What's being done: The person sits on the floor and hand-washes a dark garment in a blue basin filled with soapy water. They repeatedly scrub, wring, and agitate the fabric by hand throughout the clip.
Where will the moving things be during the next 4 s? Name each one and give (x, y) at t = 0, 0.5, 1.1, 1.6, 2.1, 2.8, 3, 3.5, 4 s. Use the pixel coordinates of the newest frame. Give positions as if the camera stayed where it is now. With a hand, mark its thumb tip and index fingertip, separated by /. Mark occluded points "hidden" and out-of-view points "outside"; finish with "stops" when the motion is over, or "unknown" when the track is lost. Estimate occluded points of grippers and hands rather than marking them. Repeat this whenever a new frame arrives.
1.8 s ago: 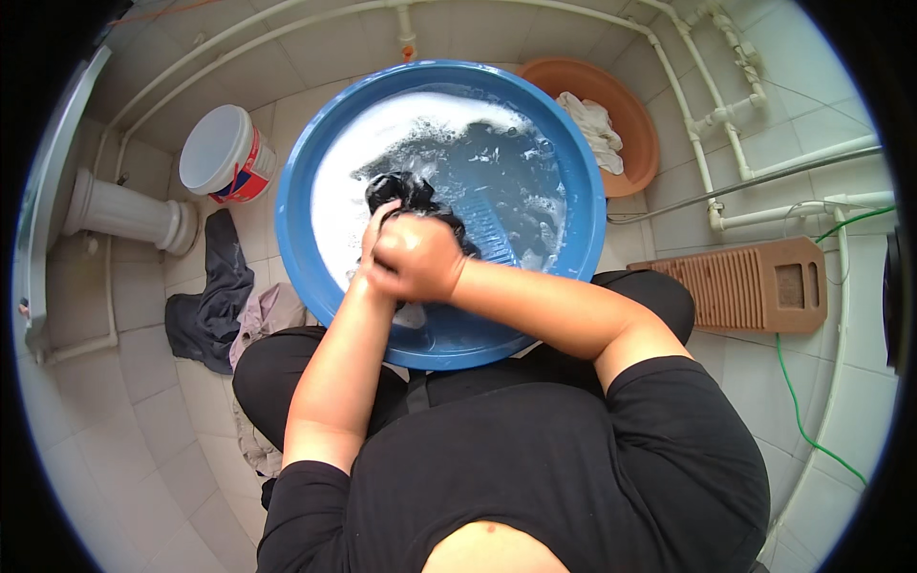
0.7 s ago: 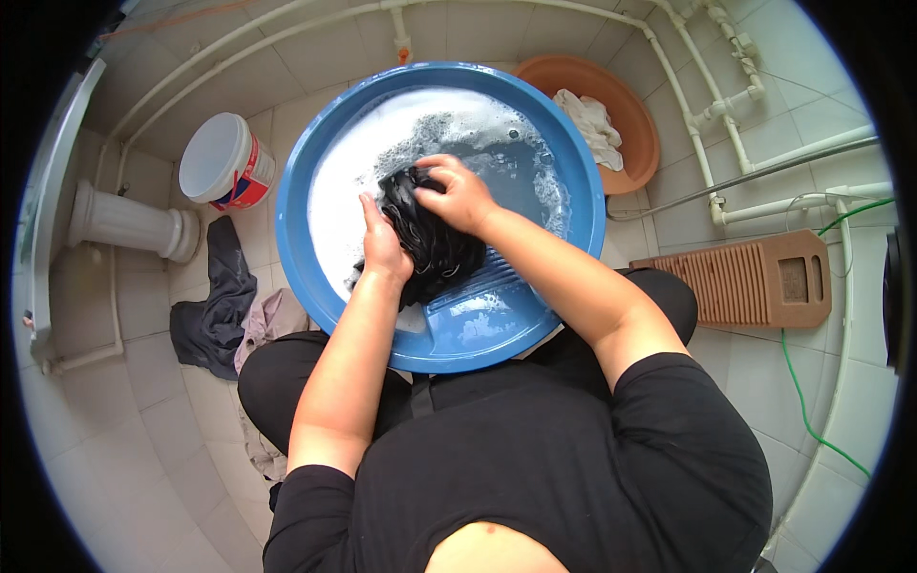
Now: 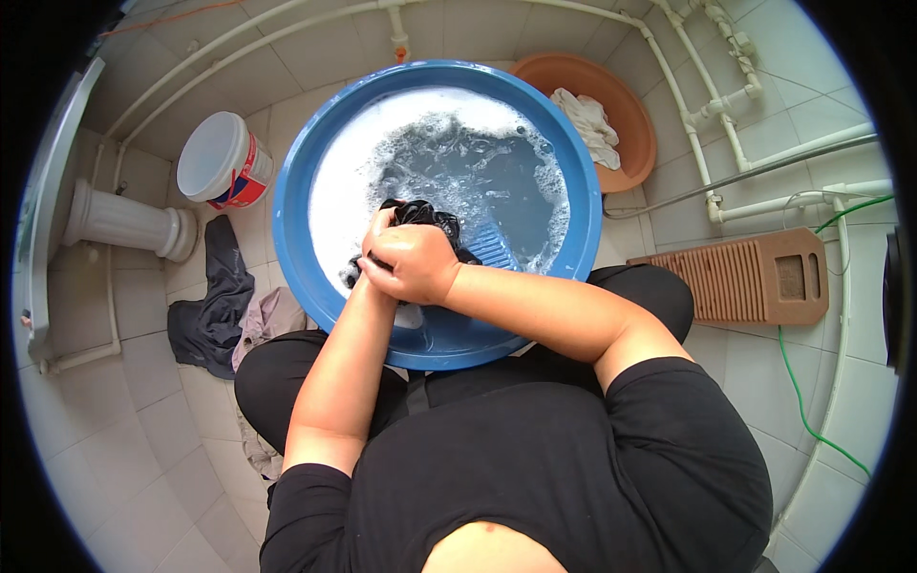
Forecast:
wet black garment: (423, 219) (431, 243) (423, 235) (421, 223) (419, 278) (399, 223) (410, 223) (425, 277) (430, 239)
left hand: (382, 208)/(403, 211) (393, 233)/(395, 244) (378, 193)/(385, 190) (373, 203)/(395, 190) (379, 200)/(405, 196) (364, 201)/(393, 191) (379, 205)/(392, 199) (383, 199)/(399, 207) (375, 190)/(399, 182)
right hand: (372, 254)/(389, 254) (478, 168)/(491, 162) (465, 198)/(476, 174) (359, 277)/(376, 264) (381, 216)/(392, 217) (378, 262)/(389, 247) (367, 271)/(380, 257) (388, 209)/(402, 209) (442, 180)/(452, 173)

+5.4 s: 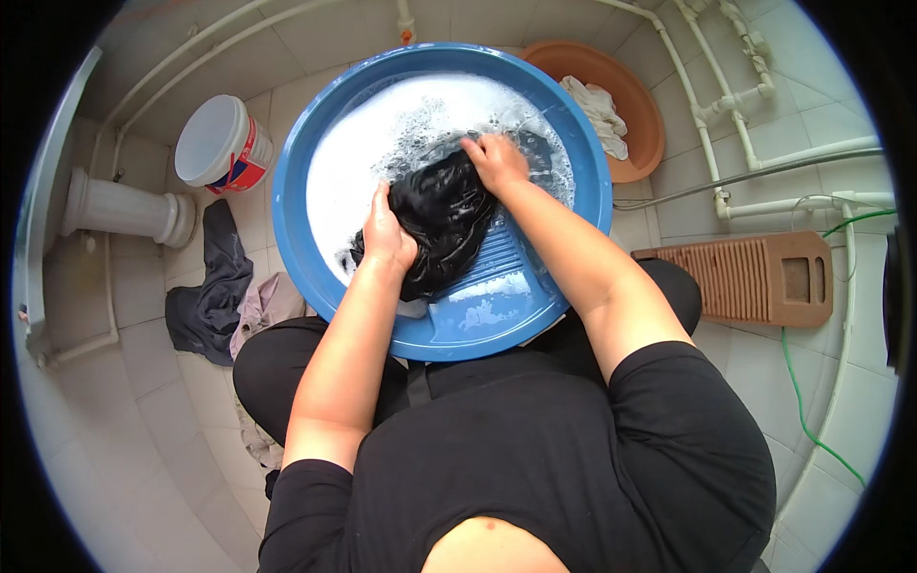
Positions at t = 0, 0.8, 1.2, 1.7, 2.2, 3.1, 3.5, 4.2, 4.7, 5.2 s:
wet black garment: (438, 222) (432, 250) (427, 249) (432, 215) (412, 179) (421, 156) (455, 169) (431, 157) (437, 178) (446, 193)
left hand: (385, 181)/(411, 177) (396, 178)/(416, 177) (384, 184)/(408, 177) (397, 279)/(377, 239) (277, 152)/(299, 152) (371, 238)/(368, 222) (392, 176)/(407, 160) (380, 246)/(370, 227) (391, 254)/(394, 240) (391, 257)/(387, 248)
right hand: (458, 148)/(476, 155) (401, 181)/(415, 193) (411, 173)/(425, 182) (463, 240)/(457, 192) (525, 81)/(517, 96) (462, 197)/(452, 167) (516, 106)/(502, 102) (485, 190)/(480, 183) (496, 215)/(510, 208) (540, 184)/(543, 180)

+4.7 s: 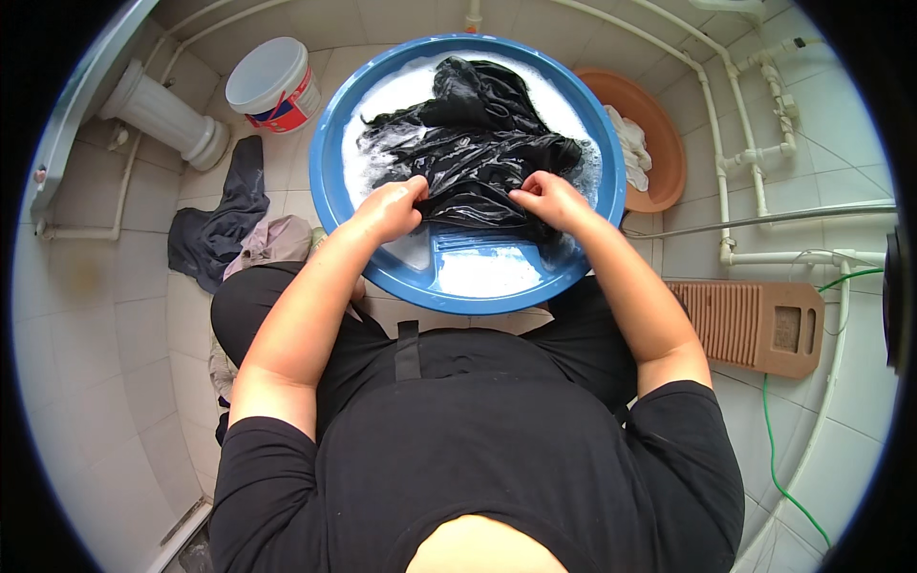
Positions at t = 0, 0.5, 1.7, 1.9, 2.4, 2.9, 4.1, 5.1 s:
wet black garment: (473, 150) (480, 157) (488, 147) (485, 136) (483, 152) (477, 159) (480, 144) (479, 156)
left hand: (413, 207)/(418, 195) (417, 196)/(415, 188) (442, 171)/(459, 179) (439, 176)/(467, 181) (482, 179)/(466, 158) (448, 216)/(450, 198) (434, 167)/(445, 187) (427, 170)/(419, 155)
right hand: (517, 198)/(531, 196) (564, 174)/(568, 173) (418, 213)/(444, 224) (443, 179)/(463, 194) (512, 122)/(521, 144) (527, 178)/(542, 161) (423, 205)/(439, 221) (558, 164)/(544, 162)

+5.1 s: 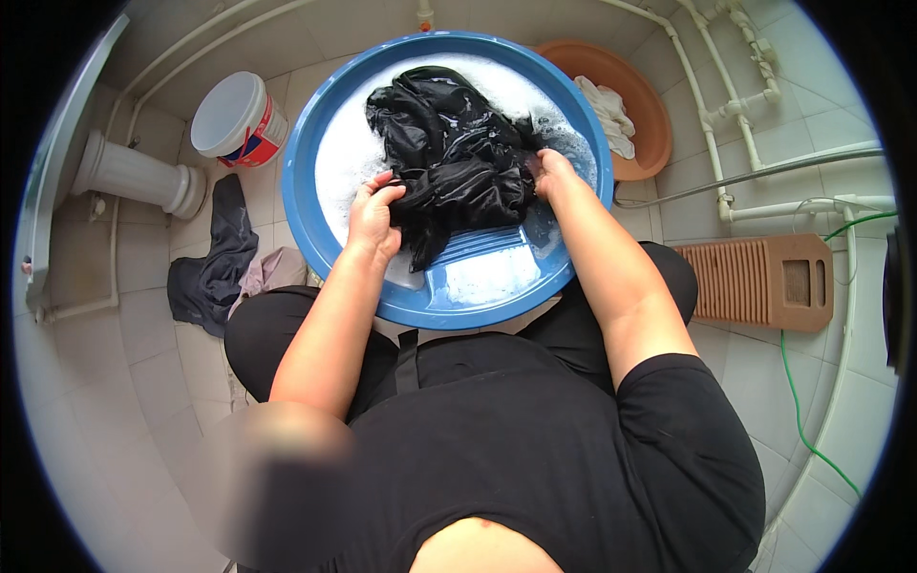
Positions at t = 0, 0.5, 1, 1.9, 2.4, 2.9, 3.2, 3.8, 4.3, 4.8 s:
wet black garment: (451, 160) (438, 164) (442, 160) (434, 149) (442, 142) (440, 139) (439, 148) (430, 158) (446, 166) (446, 168)
left hand: (401, 186)/(391, 171) (400, 183)/(406, 169) (400, 183)/(403, 173) (360, 167)/(382, 165) (394, 172)/(405, 191) (407, 174)/(414, 192) (398, 172)/(413, 188) (384, 156)/(391, 166) (405, 199)/(407, 178) (422, 235)/(415, 216)
right hand: (537, 149)/(523, 149) (479, 133)/(457, 145) (516, 134)/(500, 140) (442, 168)/(439, 156) (409, 198)/(420, 212) (426, 181)/(434, 196) (406, 203)/(423, 216) (448, 165)/(472, 162) (562, 102)/(553, 108) (527, 192)/(526, 148)

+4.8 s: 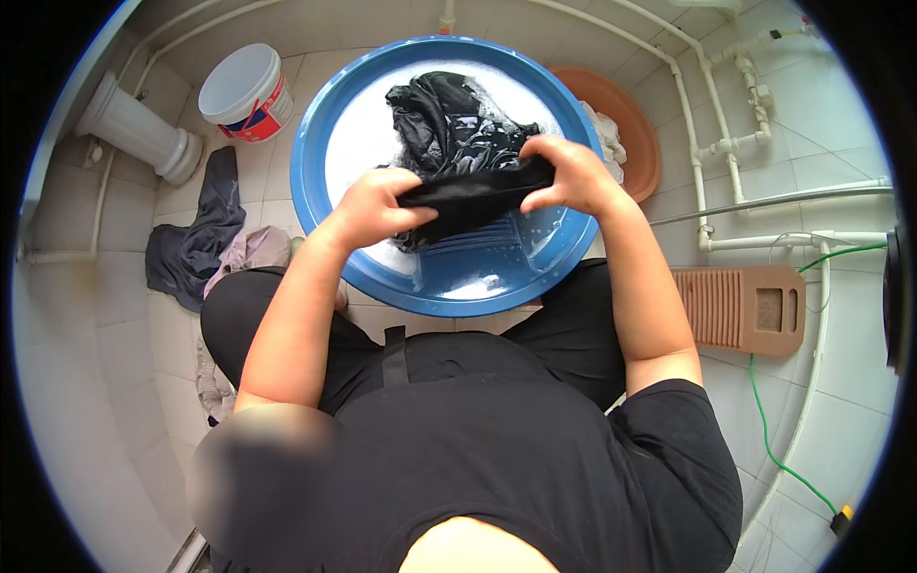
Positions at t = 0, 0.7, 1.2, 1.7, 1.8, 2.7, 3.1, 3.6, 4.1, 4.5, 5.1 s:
wet black garment: (458, 160) (472, 141) (466, 151) (449, 146) (434, 152) (465, 147) (455, 170) (439, 167) (467, 151) (436, 164) (466, 162)
left hand: (428, 219)/(422, 201) (422, 166)/(441, 174) (401, 165)/(413, 188) (392, 137)/(413, 115) (347, 131)/(382, 113) (421, 169)/(444, 175) (442, 213)/(444, 165) (377, 149)/(404, 150) (424, 166)/(441, 174) (359, 110)/(379, 113) (434, 209)/(428, 163)
right hand: (529, 194)/(534, 154) (432, 174)/(447, 190) (407, 217)/(423, 228) (466, 182)/(462, 146) (464, 189)/(460, 156) (431, 183)/(448, 194) (452, 169)/(460, 181) (458, 183)/(450, 147) (433, 184)/(445, 196) (480, 135)/(481, 153) (508, 129)/(500, 135)

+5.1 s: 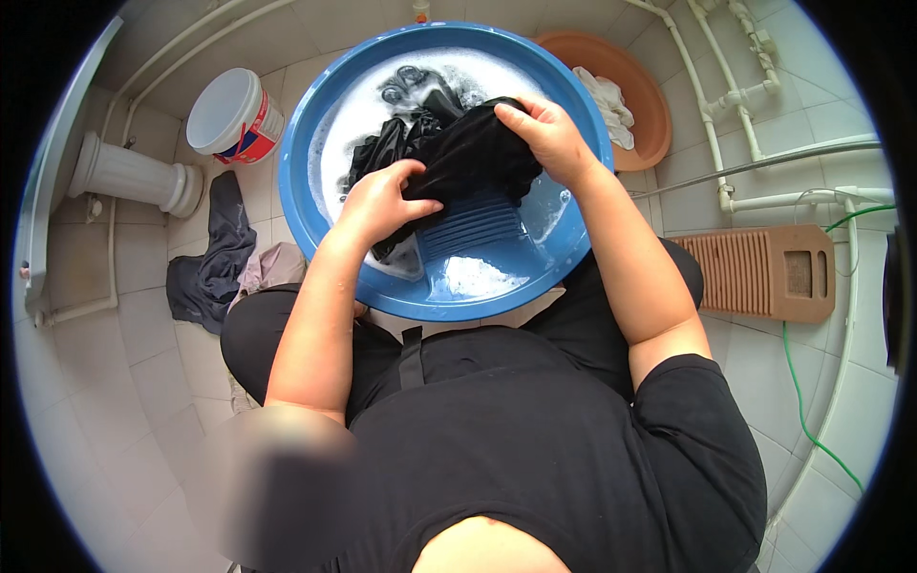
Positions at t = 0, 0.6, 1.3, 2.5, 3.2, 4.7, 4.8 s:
wet black garment: (456, 158) (403, 170) (438, 163) (434, 192) (428, 192) (437, 188) (409, 178)
left hand: (432, 210)/(418, 163) (336, 140)/(367, 113) (405, 161)/(420, 172) (370, 151)/(411, 152) (387, 165)/(398, 144) (412, 150)/(428, 143) (358, 141)/(390, 131)
right hand: (492, 116)/(486, 123) (461, 185)/(460, 156) (404, 211)/(414, 208) (537, 129)/(524, 136) (471, 176)/(473, 141) (462, 118)/(451, 114) (445, 189)/(444, 160)

